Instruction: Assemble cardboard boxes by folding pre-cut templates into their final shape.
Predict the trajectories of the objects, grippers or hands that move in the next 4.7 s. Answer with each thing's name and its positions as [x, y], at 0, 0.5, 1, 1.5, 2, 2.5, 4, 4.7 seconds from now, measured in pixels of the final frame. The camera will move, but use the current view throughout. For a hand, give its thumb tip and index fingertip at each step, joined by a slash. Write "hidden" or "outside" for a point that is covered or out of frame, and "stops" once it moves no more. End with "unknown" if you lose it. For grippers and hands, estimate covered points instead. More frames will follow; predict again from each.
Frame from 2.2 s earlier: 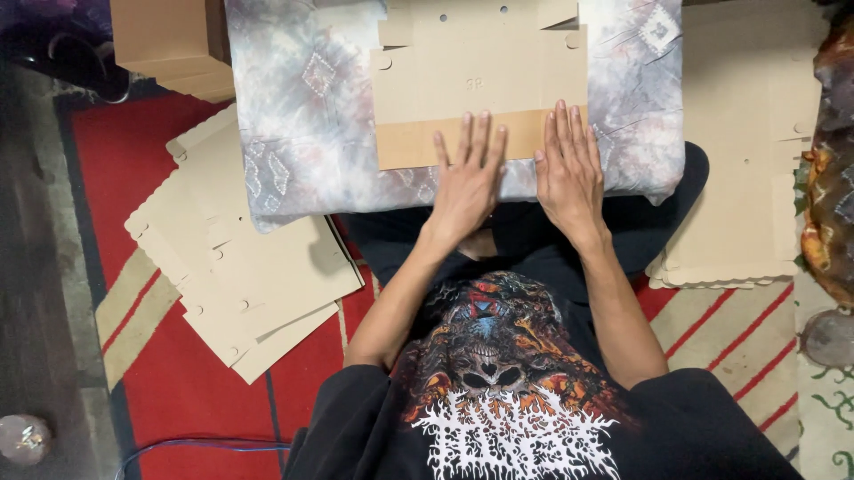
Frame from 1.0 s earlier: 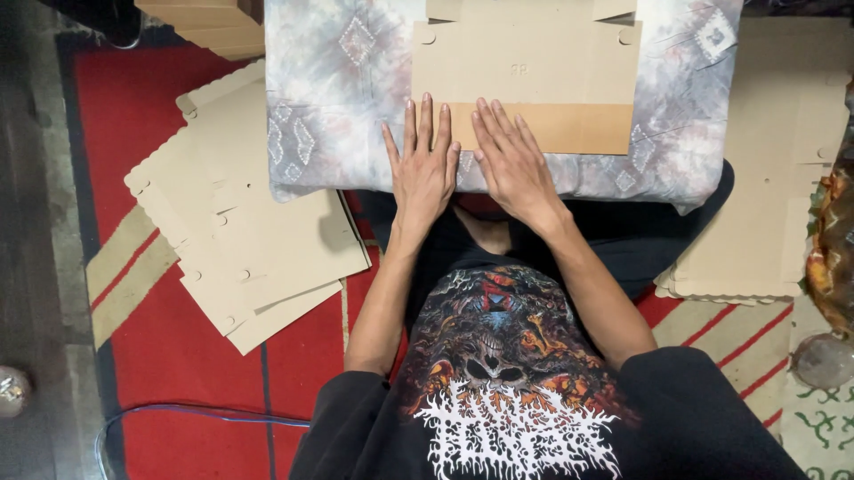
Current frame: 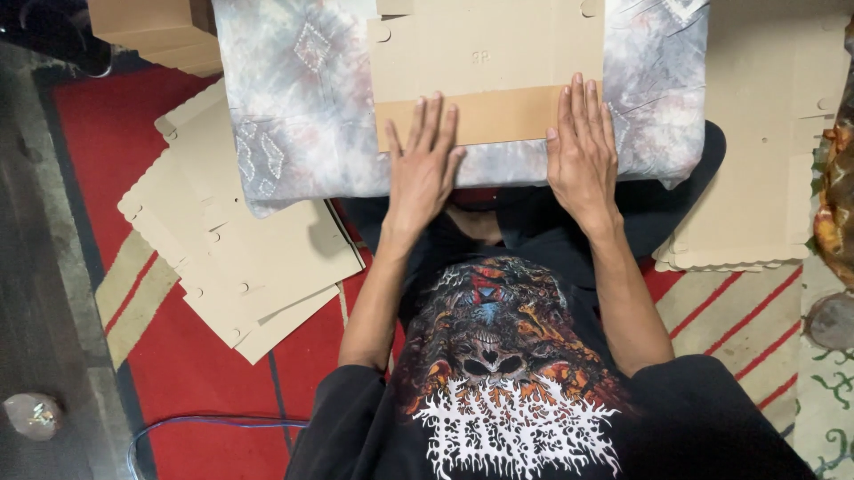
left hand: [465, 147]/[453, 103] [433, 151]/[417, 111] [436, 149]/[418, 107] [524, 158]/[551, 109] [442, 150]/[422, 107] [434, 145]/[422, 106] [433, 149]/[406, 109] [429, 148]/[405, 108]
right hand: [553, 130]/[565, 87] [445, 149]/[441, 107] [558, 135]/[568, 92] [561, 138]/[570, 93] [554, 139]/[569, 94] [440, 158]/[432, 116] [549, 135]/[573, 93] [545, 139]/[574, 90]

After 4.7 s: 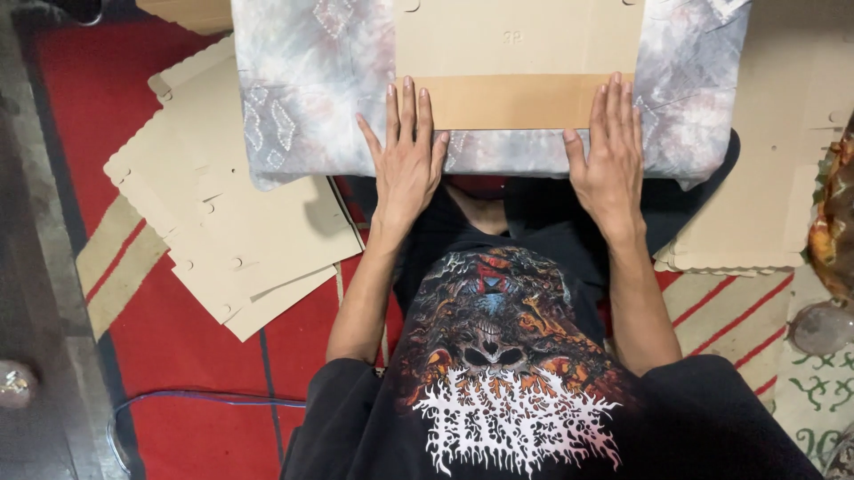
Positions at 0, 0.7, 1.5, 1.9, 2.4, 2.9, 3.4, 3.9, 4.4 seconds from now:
left hand: [447, 133]/[425, 89] [546, 143]/[549, 93] [461, 134]/[438, 90] [459, 133]/[435, 88] [566, 146]/[574, 98] [460, 136]/[435, 88] [453, 130]/[433, 86] [459, 127]/[439, 86] [537, 163]/[550, 120]
right hand: [569, 132]/[604, 83] [572, 129]/[607, 84] [479, 136]/[479, 92] [580, 130]/[599, 87] [581, 126]/[600, 84] [581, 125]/[604, 80] [485, 141]/[487, 95] [559, 138]/[588, 90] [572, 136]/[607, 83]

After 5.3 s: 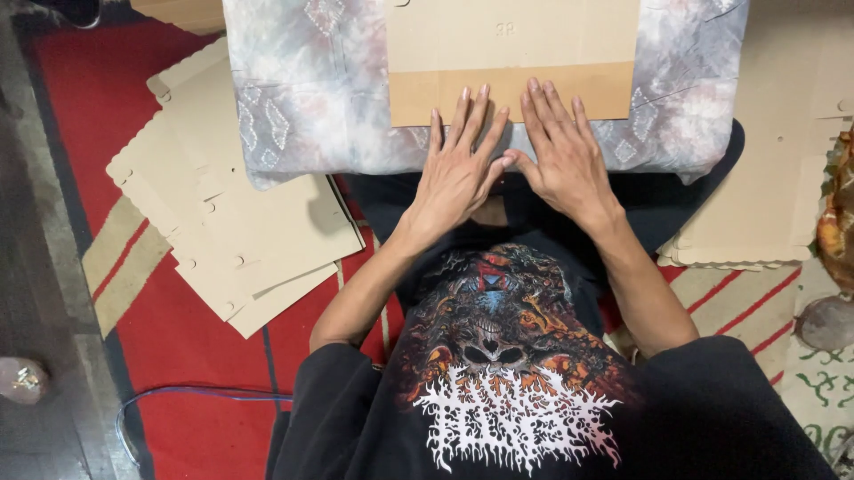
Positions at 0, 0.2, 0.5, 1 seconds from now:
left hand: [511, 159]/[509, 107] [511, 150]/[498, 97] [504, 143]/[497, 93] [535, 152]/[534, 100]
right hand: [506, 153]/[523, 93] [511, 151]/[536, 90] [540, 138]/[556, 89] [567, 124]/[601, 71]

